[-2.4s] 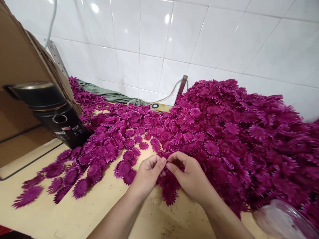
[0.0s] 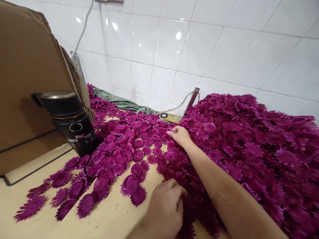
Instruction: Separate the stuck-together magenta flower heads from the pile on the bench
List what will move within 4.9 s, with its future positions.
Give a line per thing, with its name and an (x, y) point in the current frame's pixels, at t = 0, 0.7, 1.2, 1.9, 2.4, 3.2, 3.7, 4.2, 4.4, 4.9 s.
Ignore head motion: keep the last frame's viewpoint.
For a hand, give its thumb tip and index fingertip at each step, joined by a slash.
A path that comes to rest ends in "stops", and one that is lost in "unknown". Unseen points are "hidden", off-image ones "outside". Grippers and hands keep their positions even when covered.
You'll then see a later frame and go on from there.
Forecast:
magenta flower head: hidden hidden hidden (189, 192) (184, 186) (185, 174) (181, 181) (187, 206) (185, 205) hidden
magenta flower head: hidden hidden hidden hidden hidden hidden hidden (209, 164) (207, 169) (194, 182)
left hand: (176, 199)/(189, 200) (189, 207)/(195, 208) (188, 203)/(190, 197) (197, 197)/(192, 200) (189, 188)/(182, 194) (188, 180)/(180, 184) (185, 185)/(175, 188) (194, 193)/(190, 202) (195, 192)/(182, 204) (201, 188)/(202, 181)
right hand: (168, 132)/(170, 133) outside outside (194, 190)/(195, 201) (187, 176)/(190, 191) (193, 165)/(190, 169) (231, 147)/(227, 142) (206, 163)/(206, 160) (205, 171)/(203, 165) (197, 170)/(203, 177)

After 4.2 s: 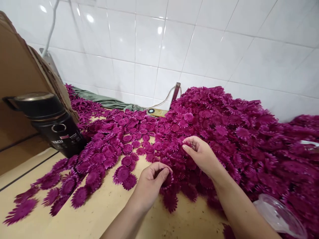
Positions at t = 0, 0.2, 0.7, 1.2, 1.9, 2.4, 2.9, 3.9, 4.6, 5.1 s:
magenta flower head: (185, 145) (184, 150) (173, 161) (172, 161) (169, 164) (171, 173) (174, 184) (162, 174) (170, 173) hidden
magenta flower head: hidden hidden hidden hidden hidden hidden hidden hidden (189, 149) (170, 169)
left hand: (172, 167)/(170, 176) (172, 166)/(164, 178) (178, 164)/(179, 159) (171, 166)/(171, 154) (174, 167)/(171, 158) (176, 170)/(166, 180) (179, 180)/(173, 183) (171, 176)/(165, 178) (178, 178)/(173, 183) (173, 170)/(163, 179)
right hand: (183, 145)/(184, 143) (182, 151)/(181, 147) (173, 150)/(180, 155) (180, 153)/(178, 146) (173, 161)/(170, 163) (174, 168)/(172, 166) (198, 145)/(192, 144) (194, 141)/(192, 132) (186, 149)/(186, 157) (167, 170)/(165, 166)

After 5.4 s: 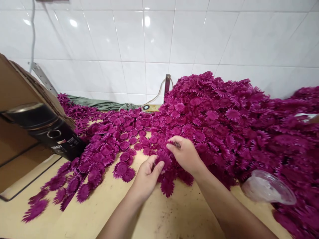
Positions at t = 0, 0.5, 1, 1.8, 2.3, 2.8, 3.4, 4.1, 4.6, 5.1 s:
magenta flower head: (164, 158) (154, 162) (157, 164) (154, 164) hidden hidden hidden hidden hidden hidden
magenta flower head: hidden hidden hidden (179, 135) (158, 160) (150, 161) (158, 162) (156, 166) (155, 163) (157, 164)
left hand: (167, 161)/(163, 168) (157, 154)/(156, 167) (162, 161)/(159, 166) (161, 161)/(157, 167) (158, 157)/(157, 170) (154, 158)/(147, 172) (157, 160)/(153, 176) (157, 161)/(153, 176) (157, 159)/(153, 173) (159, 161)/(157, 174)
right hand: (170, 142)/(168, 143) (156, 165)/(153, 166) (177, 142)/(174, 132) (177, 135)/(176, 137) (159, 158)/(156, 160) (180, 138)/(178, 132) (163, 155)/(167, 156) (154, 163)/(159, 166) (167, 152)/(166, 149) (162, 154)/(166, 156)

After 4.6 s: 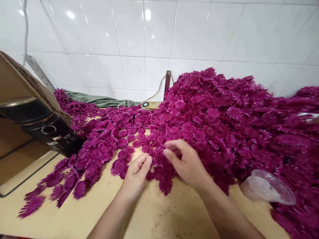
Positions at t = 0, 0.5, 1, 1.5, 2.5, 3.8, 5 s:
magenta flower head: hidden (165, 151) (155, 156) (155, 159) (151, 159) (142, 159) hidden
magenta flower head: hidden hidden hidden hidden (173, 149) (178, 153) (153, 161)
left hand: (155, 156)/(152, 171) (158, 159)/(156, 172) (157, 158)/(150, 170) (159, 160)/(155, 168) (154, 160)/(152, 161) (145, 153)/(138, 164) (154, 153)/(149, 168)
right hand: (167, 150)/(166, 147) (162, 152)/(165, 154) (156, 157)/(159, 160) (160, 158)/(159, 158) (172, 148)/(174, 149) (182, 149)/(181, 149) (155, 162)/(155, 165)

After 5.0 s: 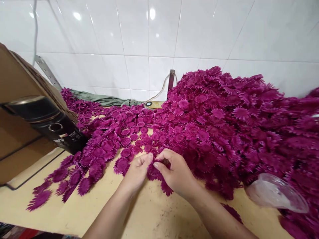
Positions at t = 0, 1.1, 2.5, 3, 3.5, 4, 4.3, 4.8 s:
magenta flower head: (155, 161) (165, 155) (158, 153) (156, 153) (150, 151) hidden hidden hidden
magenta flower head: hidden hidden hidden hidden (169, 144) (158, 150) (157, 151) (170, 147)
left hand: (155, 153)/(150, 168) (168, 158)/(171, 160) (167, 155)/(166, 157) (162, 151)/(156, 164) (155, 151)/(156, 144) (159, 150)/(161, 150) (159, 149)/(154, 158) (156, 152)/(157, 144)
right hand: (156, 162)/(156, 166) (165, 146)/(175, 159) (159, 150)/(159, 147) (155, 154)/(155, 155) (172, 141)/(171, 141) (160, 146)/(162, 153) (160, 151)/(157, 154) (170, 143)/(175, 146)

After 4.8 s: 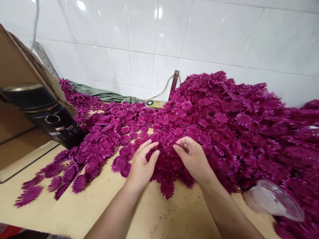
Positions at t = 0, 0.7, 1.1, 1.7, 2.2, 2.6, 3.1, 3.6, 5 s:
magenta flower head: (173, 148) (176, 155) (165, 153) (164, 157) (166, 154) (165, 153) (159, 158) (158, 158) hidden
left hand: (158, 152)/(159, 145) (144, 143)/(141, 144) (163, 155)/(159, 147) (161, 154)/(162, 155) (171, 159)/(167, 159) (170, 155)/(167, 162) (158, 149)/(151, 163) (163, 153)/(154, 162) (163, 157)/(165, 149)
right hand: (174, 144)/(178, 148) (173, 152)/(178, 152) (169, 151)/(177, 153) (165, 156)/(168, 153) (169, 155)/(170, 153) (173, 151)/(169, 154) (174, 145)/(177, 151) (174, 149)/(178, 148) (174, 146)/(175, 146)

